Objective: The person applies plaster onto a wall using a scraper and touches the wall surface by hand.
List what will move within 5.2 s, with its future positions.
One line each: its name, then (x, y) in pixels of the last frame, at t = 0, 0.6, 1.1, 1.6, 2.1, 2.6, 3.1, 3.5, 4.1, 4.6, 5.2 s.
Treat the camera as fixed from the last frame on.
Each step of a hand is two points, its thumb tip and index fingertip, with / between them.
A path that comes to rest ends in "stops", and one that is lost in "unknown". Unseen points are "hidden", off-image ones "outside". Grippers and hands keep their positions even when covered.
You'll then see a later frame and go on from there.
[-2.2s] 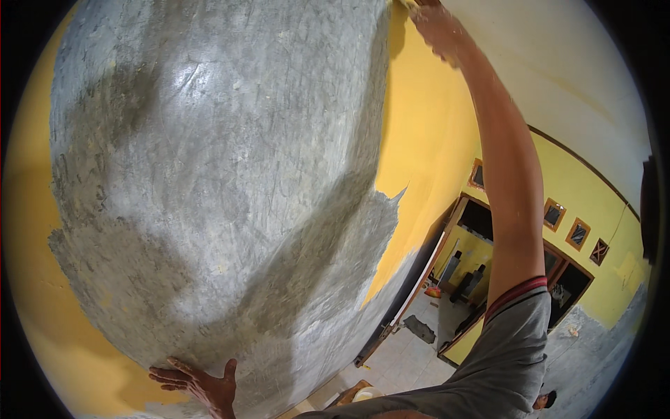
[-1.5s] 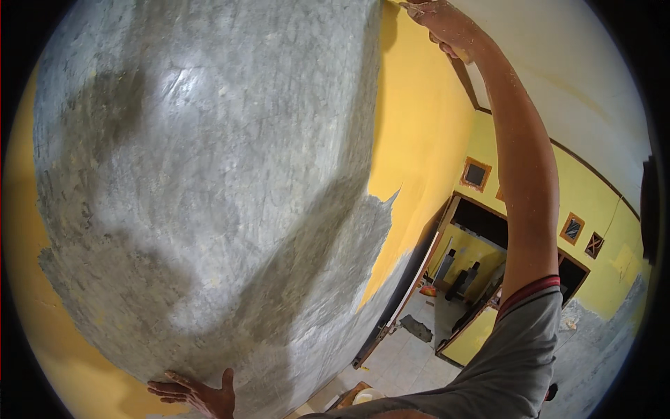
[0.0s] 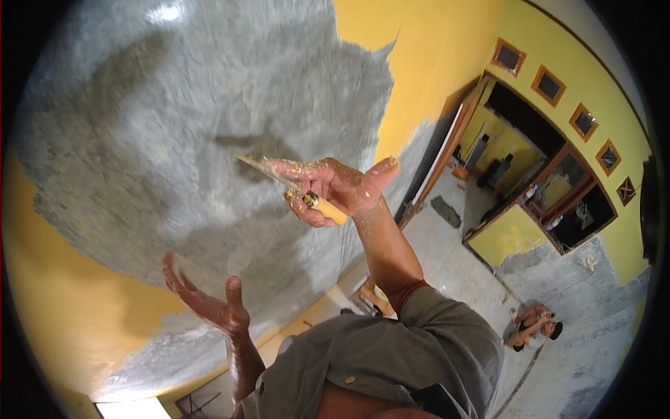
metal scraper with yellow handle: (296, 189) (334, 214) (361, 211) (352, 199) (316, 171) (313, 5) outside outside hidden hidden hidden
left hand: (243, 282)/(173, 266) (419, 279)/(426, 252) (414, 255)/(413, 236) (400, 239)/(402, 230) (314, 171)/(306, 170) (276, 30)/(310, 4) outside outside unknown
right hand: (413, 167)/(262, 165) (341, 220)/(308, 179) (366, 243)/(340, 180) (361, 223)/(335, 172) (319, 209)/(317, 161) (321, 50)/(320, 23) outside outside unknown

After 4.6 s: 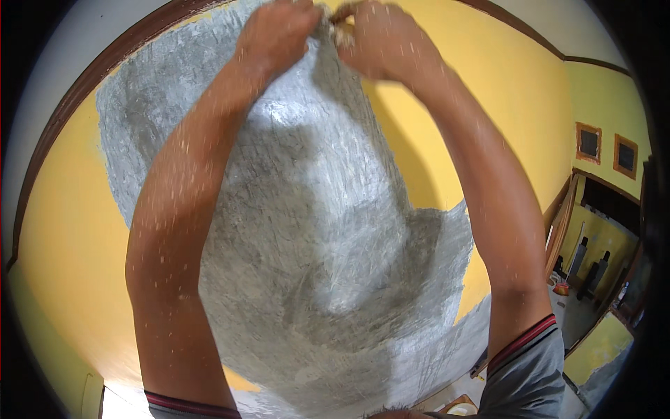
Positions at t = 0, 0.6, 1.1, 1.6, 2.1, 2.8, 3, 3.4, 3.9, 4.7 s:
metal scraper with yellow handle: (330, 19) (325, 3) (321, 11) (317, 6) (316, 6) (319, 2) (325, 1) (395, 197) (372, 87) (421, 319)
left hand: (298, 30)/(310, 20) (291, 18)/(300, 7) (287, 26)/(293, 16) (286, 18)/(294, 7) (287, 17)/(294, 5) (288, 22)/(298, 12) (297, 14)/(311, 4) (361, 192)/(368, 185) (328, 242)/(322, 215) (294, 345)/(293, 338)
right hand: (344, 33)/(351, 30) (330, 8)/(351, 6) (330, 13)/(340, 10) (329, 10)/(345, 10) (332, 8)/(340, 6) (332, 18)/(340, 14) (337, 20)/(346, 18) (397, 228)/(395, 209) (392, 129)/(389, 104) (379, 62)/(387, 44)

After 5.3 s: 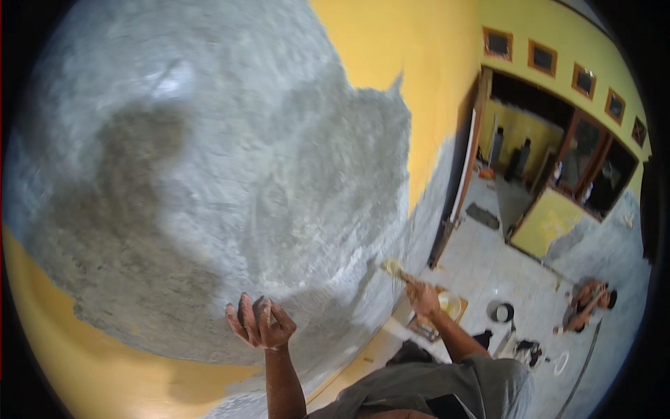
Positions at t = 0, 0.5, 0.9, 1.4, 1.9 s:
metal scraper with yellow handle: (403, 275) (345, 168) (374, 223) (373, 188) hidden
left hand: (273, 305)/(267, 300) (267, 296)/(258, 295) (267, 295)/(247, 287) (265, 296)/(243, 289) (270, 296)/(249, 289)
right hand: (406, 292)/(402, 275) (353, 196)/(351, 174) (378, 237)/(373, 219) (374, 201)/(370, 181) outside

